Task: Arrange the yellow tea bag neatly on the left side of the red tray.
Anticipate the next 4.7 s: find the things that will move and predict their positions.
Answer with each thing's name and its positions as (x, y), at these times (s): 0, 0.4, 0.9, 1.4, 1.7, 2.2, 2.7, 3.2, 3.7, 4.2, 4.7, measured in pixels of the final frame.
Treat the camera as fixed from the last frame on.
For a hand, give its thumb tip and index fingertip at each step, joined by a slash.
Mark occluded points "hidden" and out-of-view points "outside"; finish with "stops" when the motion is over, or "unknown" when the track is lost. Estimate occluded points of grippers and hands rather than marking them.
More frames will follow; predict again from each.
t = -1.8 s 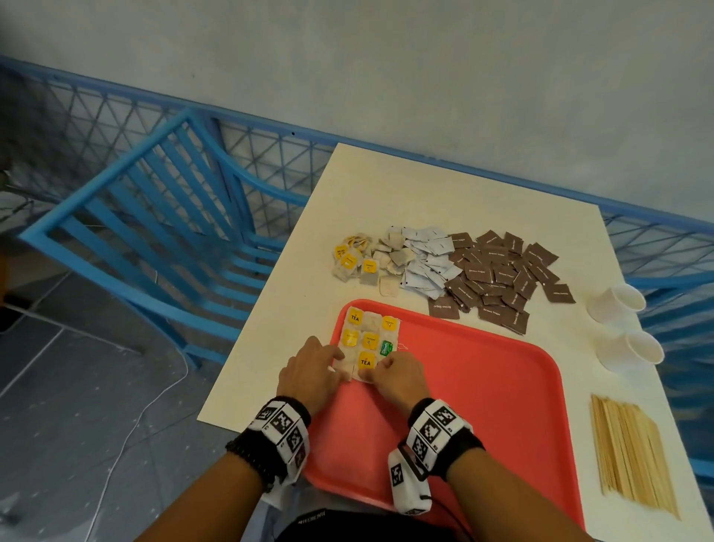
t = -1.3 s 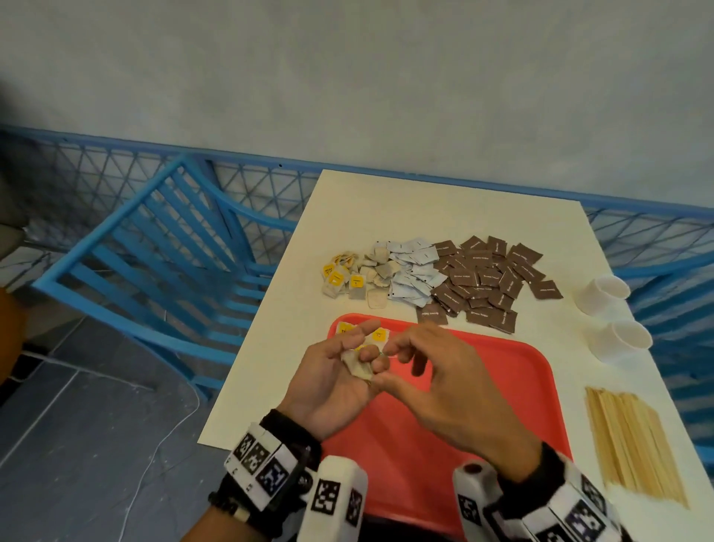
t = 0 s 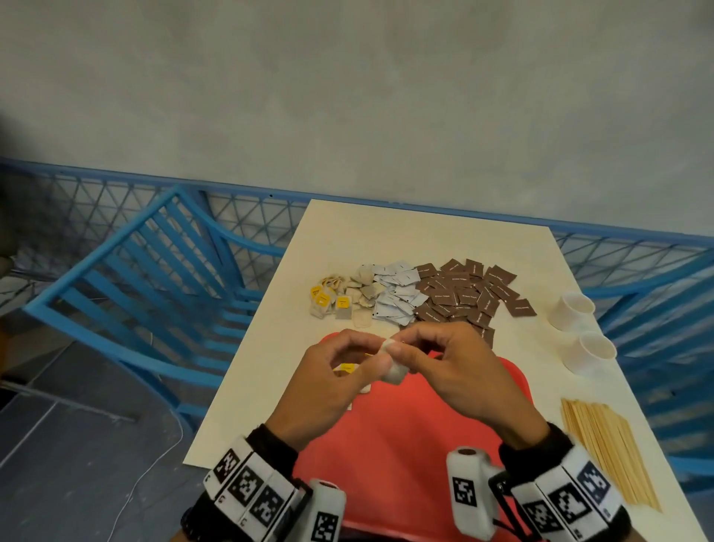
plain white tea bag: (392, 364) (357, 358) (361, 400) stops
small bunch of yellow tea bags: (321, 301) (321, 301) (321, 301) (321, 301) (321, 301) (330, 298) (299, 326) (284, 334) (305, 326) (364, 316) (318, 367)
left hand: (386, 353)/(387, 347) (350, 355)/(345, 359) (317, 398)/(325, 392) (332, 387)/(327, 381) (324, 314)/(315, 318) (338, 304)/(324, 305) (307, 329)/(302, 334) (294, 338)/(300, 326) (309, 290)/(335, 311) (397, 301)/(397, 317) (341, 344)/(343, 355)
right hand: (390, 347)/(385, 354) (363, 357)/(362, 364) (361, 399)/(368, 407) (358, 384)/(375, 388) (381, 365)/(391, 366) (383, 352)/(394, 355) (341, 286)/(337, 285) (321, 292)/(319, 289) (336, 303)/(340, 308) (375, 378)/(352, 353) (417, 348)/(383, 371)

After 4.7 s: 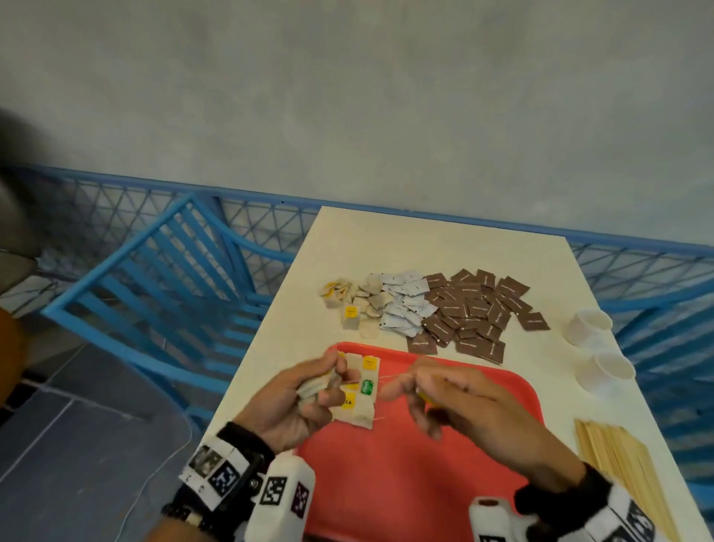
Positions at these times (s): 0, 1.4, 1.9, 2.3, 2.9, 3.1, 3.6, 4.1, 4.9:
tea bag with yellow and red tag: (425, 398) (390, 384) (351, 398) (335, 394) (321, 425) (327, 419) (338, 407) stops
tea bag with yellow printed tag: hidden hidden hidden hidden hidden hidden hidden (314, 393) (408, 340)
small bunch of yellow tea bags: (318, 386) (357, 383) (321, 397) (292, 385) (293, 429) (297, 422) (314, 413) (317, 412) (331, 360)
left hand: (342, 363)/(344, 372) (389, 381)/(380, 406) (353, 399)/(348, 424) (315, 383)/(316, 389) (304, 434)/(286, 442) (304, 427)/(289, 436) (319, 421)/(305, 428) (302, 349)/(346, 380) (389, 357)/(400, 371)
right hand: (420, 370)/(384, 393) (421, 369)/(419, 370) (359, 394)/(365, 390) (338, 393)/(344, 398) (320, 425)/(329, 435) (323, 419)/(337, 427) (343, 401)/(354, 406) (359, 378)/(358, 383) (417, 338)/(422, 340)

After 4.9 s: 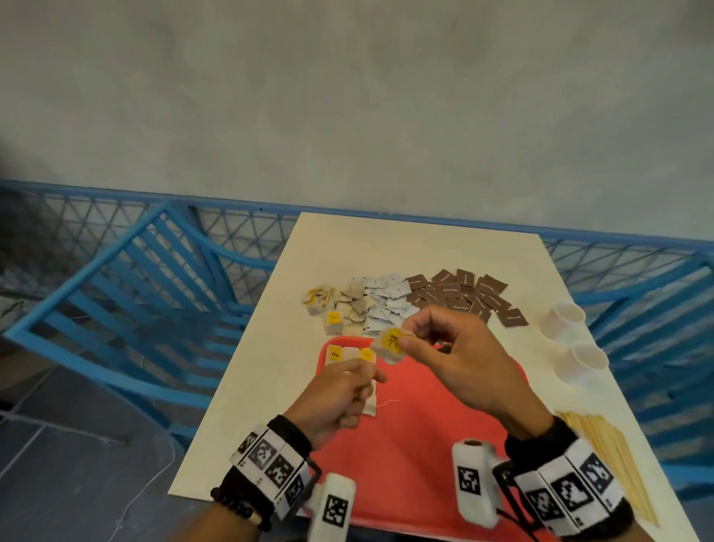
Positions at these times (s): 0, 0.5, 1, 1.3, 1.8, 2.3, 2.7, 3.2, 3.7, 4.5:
tea bag with yellow printed tag: (389, 344) (372, 327) (347, 358) (344, 410) (343, 407) hidden hidden hidden (344, 413) (344, 413)
yellow-tagged tea bag: hidden hidden hidden hidden hidden (336, 391) (377, 403) (393, 362) (362, 351) (364, 414)
small bunch of yellow tea bags: (314, 368) (323, 326) (299, 351) (309, 364) (325, 385) (341, 406) (375, 422) hidden hidden hidden
left hand: (373, 361)/(384, 375) (366, 315)/(361, 323) (333, 342)/(330, 347) (323, 420)/(319, 414) (319, 415)/(325, 410) (299, 339)/(364, 361) (353, 342)/(413, 369) (365, 348)/(376, 365) (374, 357)/(369, 362) (328, 422)/(330, 413)
right hand: (399, 341)/(404, 343) (385, 344)/(390, 348) (356, 366)/(353, 371) (346, 422)/(347, 425) (346, 415)/(351, 416) (370, 373)/(373, 373) (374, 406)/(369, 379) (389, 361)/(392, 362) (370, 355)/(370, 347) (371, 417)/(382, 428)

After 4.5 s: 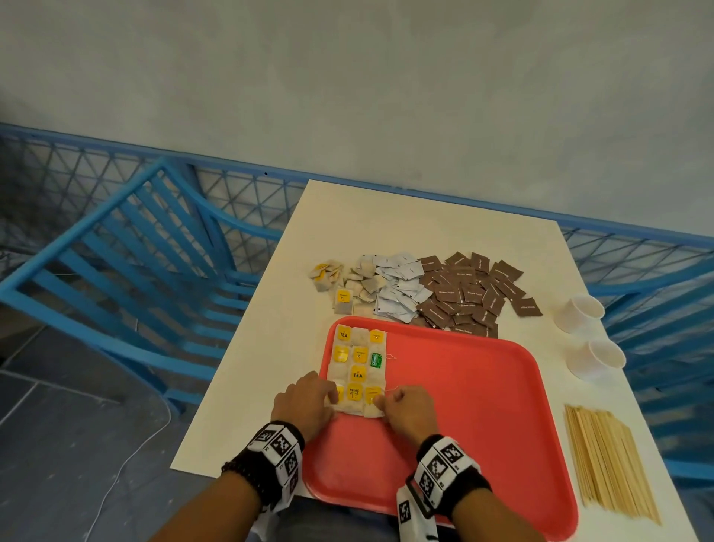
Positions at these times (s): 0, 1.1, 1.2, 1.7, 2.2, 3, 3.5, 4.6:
yellow-tagged tea bag: hidden (377, 389) (376, 400) (393, 383) (390, 377) (397, 373) (415, 349) (330, 413)
left hand: (335, 405)/(337, 395) (346, 336)/(400, 361) (353, 339)/(396, 364) (395, 370)/(402, 359) (385, 367)/(387, 350) (400, 357)/(402, 346) (422, 354)/(413, 346) (317, 416)/(308, 424)
right hand: (379, 402)/(391, 415) (380, 392)/(373, 379) (381, 398)/(385, 398) (405, 382)/(400, 372) (394, 387)/(393, 368) (413, 376)/(408, 372) (427, 351)/(424, 339) (325, 419)/(337, 426)

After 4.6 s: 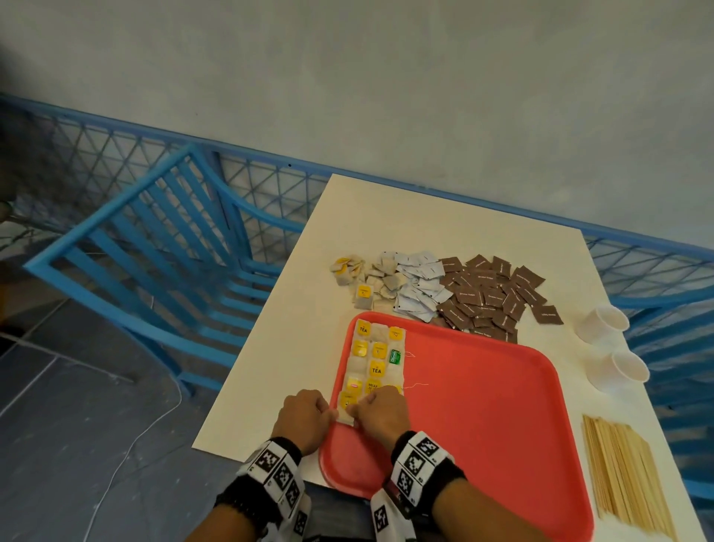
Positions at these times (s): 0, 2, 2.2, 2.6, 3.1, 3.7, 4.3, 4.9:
plain white tea bag: hidden hidden hidden hidden hidden (487, 354) (506, 403) (495, 378)
bunch of yellow tea bags: (348, 268) hidden hidden hidden (399, 365) (435, 358) (409, 403) (394, 364)

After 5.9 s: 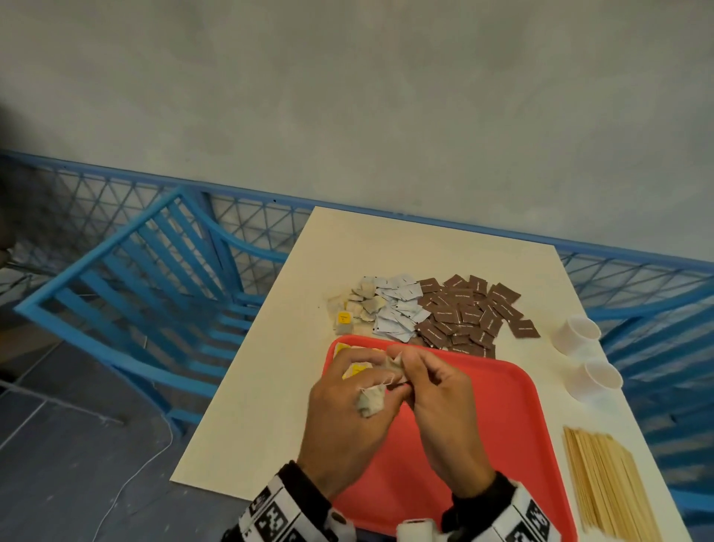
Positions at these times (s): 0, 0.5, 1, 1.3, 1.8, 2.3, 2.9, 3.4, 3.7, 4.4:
plain white tea bag: (394, 367) (379, 377) (347, 430) (344, 434) stops
yellow-tagged tea bag: hidden hidden hidden hidden hidden (387, 415) (421, 358) (384, 351) (381, 366) (365, 382)
bunch of yellow tea bags: (370, 399) (335, 362) (313, 429) (313, 432) (304, 413) (371, 396) (333, 378) (340, 359) (337, 362) (327, 376)
left hand: (406, 387)/(405, 377) (372, 362)/(360, 374) (326, 438)/(322, 431) (326, 444)/(317, 432) (331, 411)/(321, 413) (388, 373)/(395, 369) (348, 354)/(355, 372) (371, 343)/(379, 352) (376, 351)/(380, 369) (362, 378)/(354, 380)
right hand: (406, 350)/(386, 353) (376, 350)/(373, 341) (349, 433)/(356, 441) (346, 437)/(361, 443) (349, 412)/(355, 416) (397, 395)/(404, 401) (420, 361)/(421, 369) (383, 381)/(379, 367) (396, 357)/(394, 359) (366, 395)/(369, 398)

